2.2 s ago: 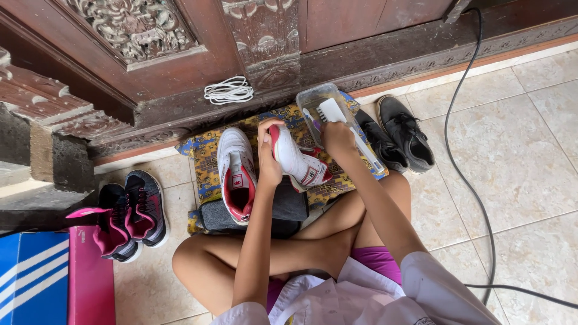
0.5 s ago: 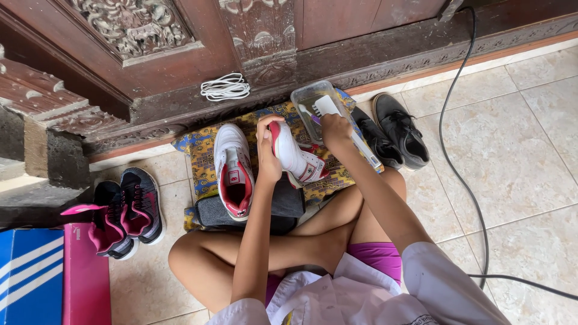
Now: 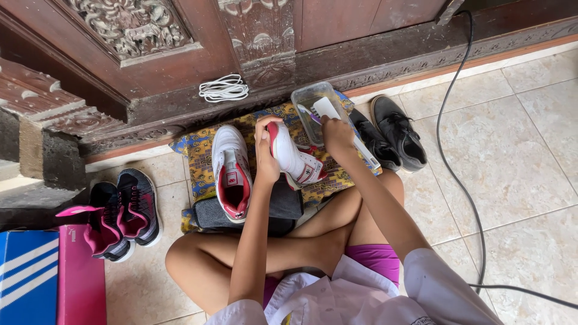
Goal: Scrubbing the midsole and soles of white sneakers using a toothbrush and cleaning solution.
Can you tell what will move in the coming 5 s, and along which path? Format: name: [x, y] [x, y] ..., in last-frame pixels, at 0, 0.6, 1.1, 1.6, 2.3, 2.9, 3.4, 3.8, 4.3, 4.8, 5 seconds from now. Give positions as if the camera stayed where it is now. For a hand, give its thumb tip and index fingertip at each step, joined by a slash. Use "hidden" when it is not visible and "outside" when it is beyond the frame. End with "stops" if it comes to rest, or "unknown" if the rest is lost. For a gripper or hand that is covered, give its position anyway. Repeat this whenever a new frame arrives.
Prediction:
purple and white toothbrush: [316, 119] [336, 96] [331, 114] [334, 114] [333, 116] [332, 111] [331, 134] [334, 140] [336, 145] [331, 146] [334, 143]
right hand: [326, 130]/[323, 129] [347, 111]/[343, 105] [341, 127]/[338, 121] [343, 127]/[342, 121] [342, 127]/[340, 118] [340, 126]/[334, 118] [342, 149]/[334, 144] [346, 161]/[337, 156] [344, 168]/[337, 163] stops

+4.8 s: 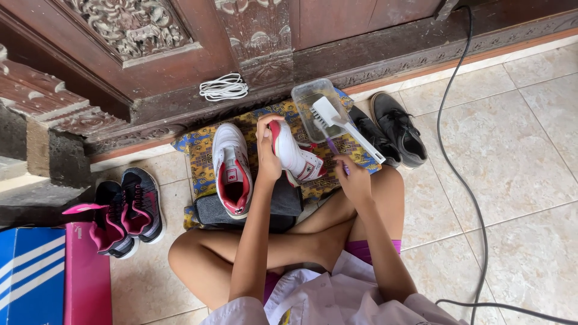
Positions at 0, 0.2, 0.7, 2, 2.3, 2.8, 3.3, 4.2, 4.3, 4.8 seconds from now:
right hand: [341, 163]/[335, 161] [343, 162]/[336, 159] [340, 164]/[333, 160] [346, 163]/[338, 159] [351, 156]/[344, 153] [341, 160]/[332, 153] [341, 157]/[334, 152] [344, 157]/[340, 147] [345, 156]/[341, 147] [346, 148]/[341, 142]

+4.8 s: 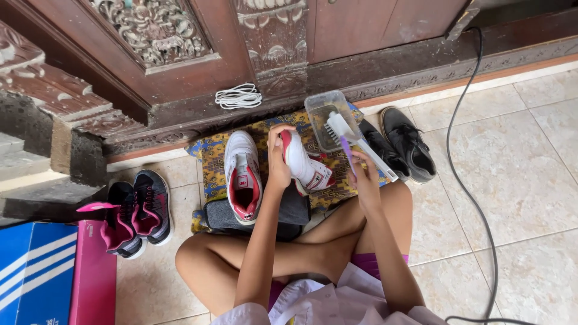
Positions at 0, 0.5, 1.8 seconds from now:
purple and white toothbrush: [345, 144] [338, 142] [323, 178]
right hand: [355, 159]/[351, 153] [353, 162]/[350, 156] [338, 195]/[335, 183]

